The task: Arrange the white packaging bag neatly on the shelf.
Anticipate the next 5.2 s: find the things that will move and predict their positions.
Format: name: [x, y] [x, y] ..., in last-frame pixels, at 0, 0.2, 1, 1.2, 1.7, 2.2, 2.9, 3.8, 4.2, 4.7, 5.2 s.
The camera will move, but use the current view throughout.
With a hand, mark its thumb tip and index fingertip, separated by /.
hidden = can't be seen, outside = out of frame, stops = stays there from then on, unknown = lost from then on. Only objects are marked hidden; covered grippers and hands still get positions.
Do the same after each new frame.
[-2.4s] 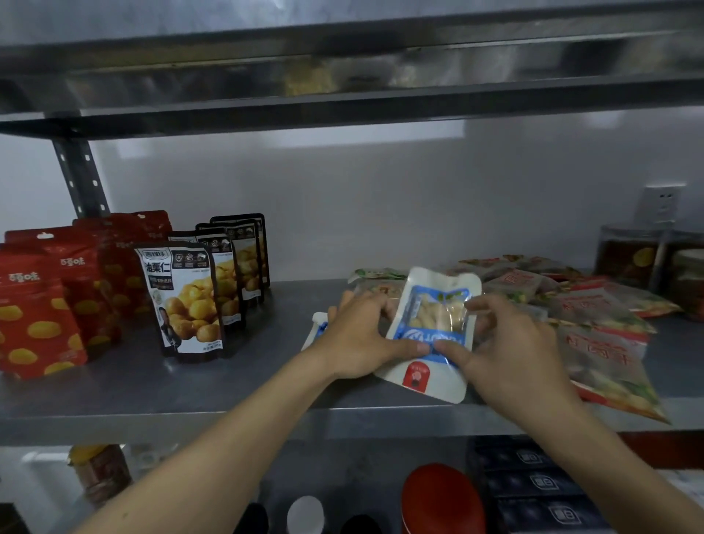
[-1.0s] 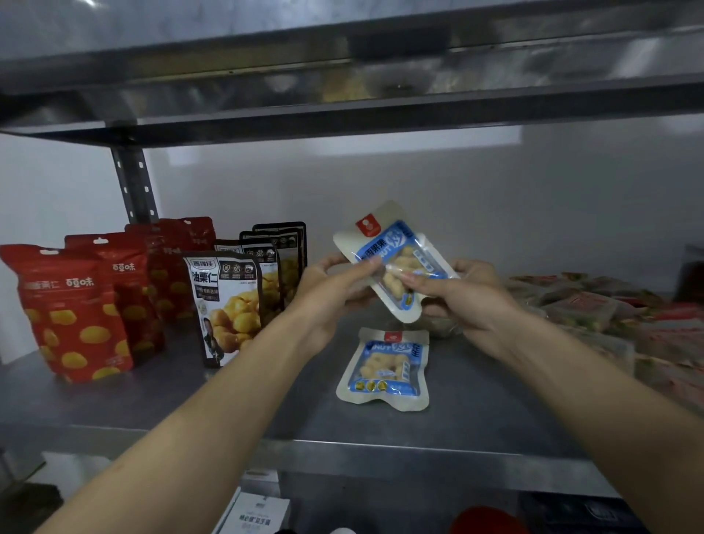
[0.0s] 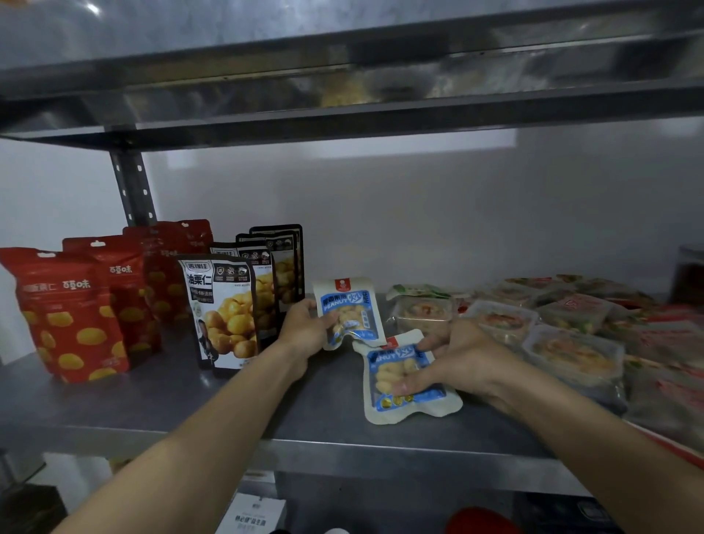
white and blue peanut pouch: [349, 314] [359, 320] [361, 316] [360, 317] [360, 320] [364, 317] [385, 319] stops
white and blue peanut pouch: [405, 378] [432, 386] [354, 368] [346, 369] [359, 378] [358, 376] [380, 373] [373, 393] stops
white and green peanut pouch: [419, 292] [419, 292] [419, 292] [419, 292] [419, 292] [419, 292] [419, 292] [423, 291] [433, 282] [462, 239] [534, 252]
wrapped transparent plastic pastry box: [424, 316] [424, 316] [424, 316] [424, 316] [424, 316] [439, 319] [457, 323] [459, 328] stops
left hand: [335, 308]/[333, 304] [345, 316]/[348, 319] [338, 297]/[350, 326] [346, 325]/[350, 336] [351, 330]/[351, 324] [359, 318]/[353, 304] [402, 338]/[379, 310] [419, 279]/[403, 268] [421, 288]/[409, 272] [446, 254]/[437, 250] [515, 261]/[501, 265]
right hand: [395, 397]/[415, 360] [416, 409]/[435, 358] [339, 378]/[359, 365] [323, 377]/[349, 355] [334, 361]/[358, 322] [398, 311]/[402, 278] [466, 340]/[451, 314] [435, 285]/[462, 285] [439, 283]/[458, 271] [465, 237]/[476, 224] [526, 257]/[531, 248]

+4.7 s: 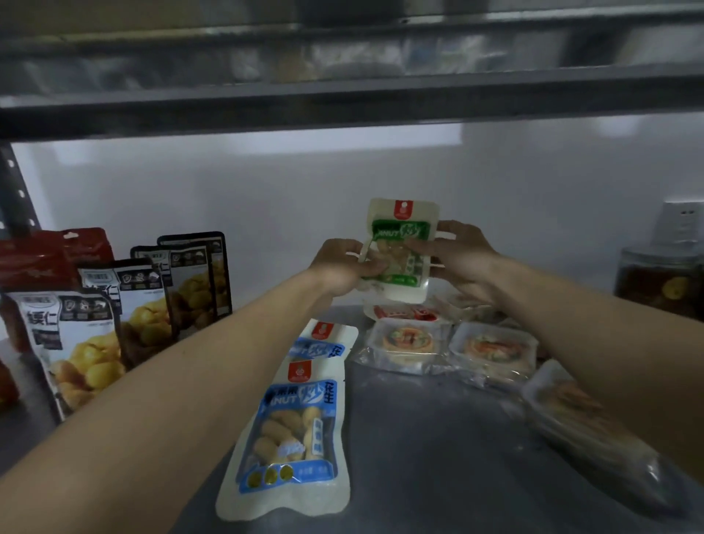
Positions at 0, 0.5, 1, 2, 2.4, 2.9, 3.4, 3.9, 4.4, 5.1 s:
white and blue peanut pouch: [316, 350] [316, 350] [316, 350] [316, 350] [316, 350] [316, 350] [311, 348] [301, 343] [302, 343] [286, 351]
white and blue peanut pouch: [290, 436] [290, 436] [290, 436] [290, 436] [290, 436] [290, 436] [306, 431] [302, 424] stops
white and green peanut pouch: [398, 251] [473, 268] [506, 332] stops
white and red peanut pouch: [405, 313] [405, 313] [404, 311] [404, 308] [356, 256] [327, 255] [336, 293] [320, 312] hidden hidden
left hand: [386, 266]/[376, 261] [459, 274]/[444, 278] [491, 319]/[463, 325] [399, 307]/[379, 296] [358, 259]/[340, 252] [314, 259]/[312, 255] [327, 378]/[305, 300] [320, 361]/[290, 300] [308, 362]/[311, 336] [297, 380]/[279, 331]
right hand: [406, 247]/[419, 230] [471, 269]/[477, 259] [498, 320]/[512, 308] [411, 307]/[408, 274] [398, 262]/[410, 242] [330, 267]/[346, 256] [329, 303]/[350, 298] [308, 302]/[329, 316] [324, 325]/[318, 319] [317, 340]/[342, 344]

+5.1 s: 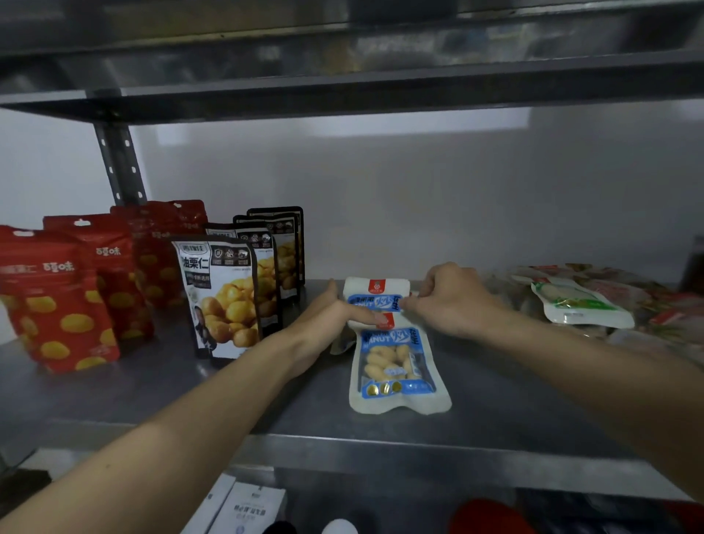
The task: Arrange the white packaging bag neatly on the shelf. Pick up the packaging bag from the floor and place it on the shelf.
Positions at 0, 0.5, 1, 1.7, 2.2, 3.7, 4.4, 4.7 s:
white and blue peanut pouch: [374, 305] [380, 308] [384, 305] [391, 313] stops
white and blue peanut pouch: [393, 363] [393, 366] [375, 360] [385, 373] stops
left hand: [390, 326]/[360, 292] [381, 349]/[386, 305] [369, 340]/[385, 302] [392, 327]/[381, 268] outside/[494, 433] outside outside outside
right hand: [400, 298]/[421, 304] [394, 319]/[420, 316] [390, 314]/[407, 308] [398, 328]/[412, 269] outside/[554, 465] outside outside outside

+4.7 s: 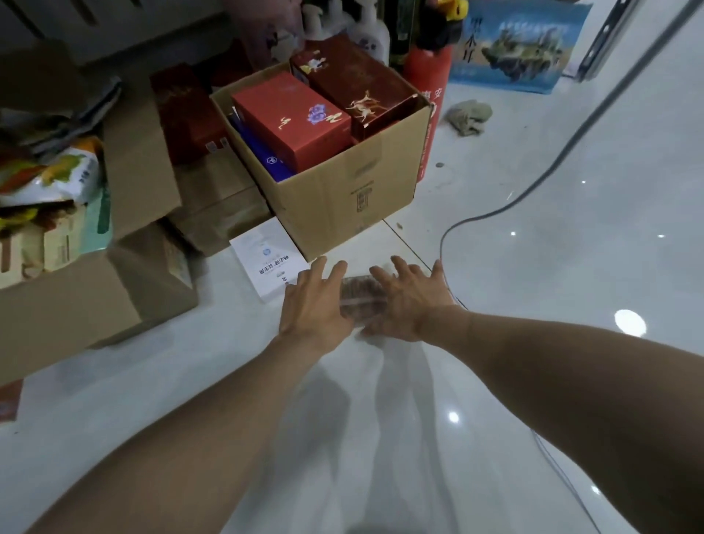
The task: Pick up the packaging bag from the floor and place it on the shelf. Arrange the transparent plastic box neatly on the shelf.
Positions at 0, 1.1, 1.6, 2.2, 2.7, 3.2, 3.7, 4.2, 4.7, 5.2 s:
clear snack bag with red edges: [362, 299] [327, 301] [327, 318] outside hidden hidden hidden hidden hidden hidden
left hand: [351, 314]/[344, 261] [338, 318]/[338, 317] [307, 333]/[303, 266] outside unknown
right hand: [358, 329]/[372, 269] [343, 319]/[348, 303] [358, 310]/[343, 310] outside unknown

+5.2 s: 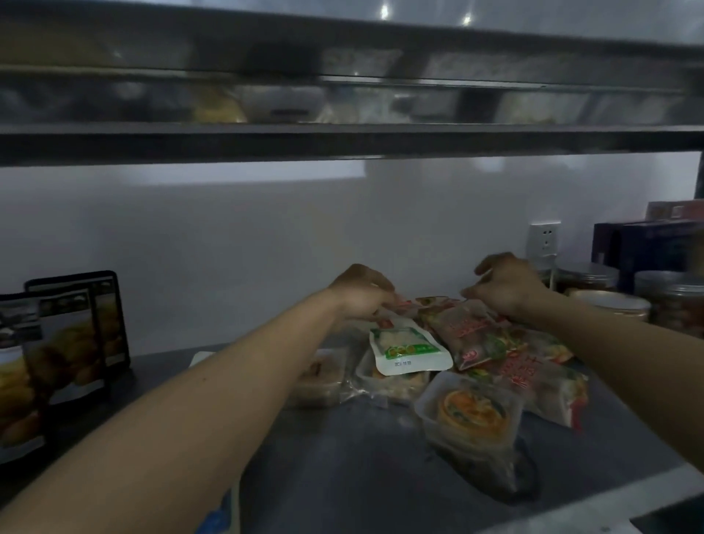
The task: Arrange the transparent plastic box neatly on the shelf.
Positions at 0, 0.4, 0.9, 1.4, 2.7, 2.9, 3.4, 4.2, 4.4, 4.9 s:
white and green peanut pouch: [405, 345] [406, 346] [357, 269] [254, 287] [269, 307] [271, 306] [276, 307] [280, 317] [265, 327] hidden
left hand: [402, 295]/[395, 289] [398, 339]/[387, 328] [359, 280]/[344, 246] [240, 293]/[229, 271] [209, 343]/[194, 307] [207, 357]/[192, 304] [210, 365]/[193, 306] [203, 376]/[202, 322] [205, 375]/[199, 323] [202, 363]/[201, 331]
right hand: [458, 291]/[475, 275] [382, 339]/[418, 333] [367, 286]/[371, 247] [246, 298]/[269, 267] [271, 315]/[285, 289] [273, 316]/[288, 290] [278, 316]/[291, 289] [275, 327]/[296, 304] [269, 347]/[270, 334] [280, 324]/[282, 327]

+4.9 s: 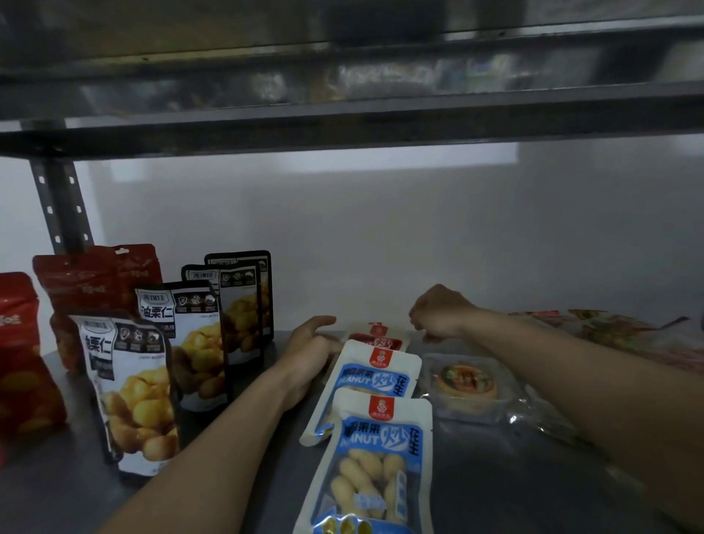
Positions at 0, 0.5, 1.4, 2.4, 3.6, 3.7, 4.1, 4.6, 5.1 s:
white and blue peanut pouch: [366, 384] [372, 381] [350, 392] [362, 390] [360, 385] [358, 384] [349, 383] [351, 393] [445, 436]
white and blue peanut pouch: [370, 471] [370, 471] [390, 491] [375, 472] [364, 466] [364, 465] [362, 465] [359, 465] [364, 482]
left hand: [345, 350]/[341, 317] [364, 357]/[357, 352] [370, 404]/[372, 389] [354, 395]/[346, 409] [361, 351]/[355, 358] [362, 357]/[357, 362] [356, 369]/[355, 367] [353, 346]/[335, 309] [436, 378]/[417, 302]
right hand: [419, 321]/[418, 324] [384, 363]/[409, 356] [364, 354]/[378, 341] [364, 446]/[396, 364] [354, 397]/[374, 353] [358, 394]/[375, 353] [356, 397]/[369, 354] [370, 368]/[405, 307] [506, 376]/[501, 294]

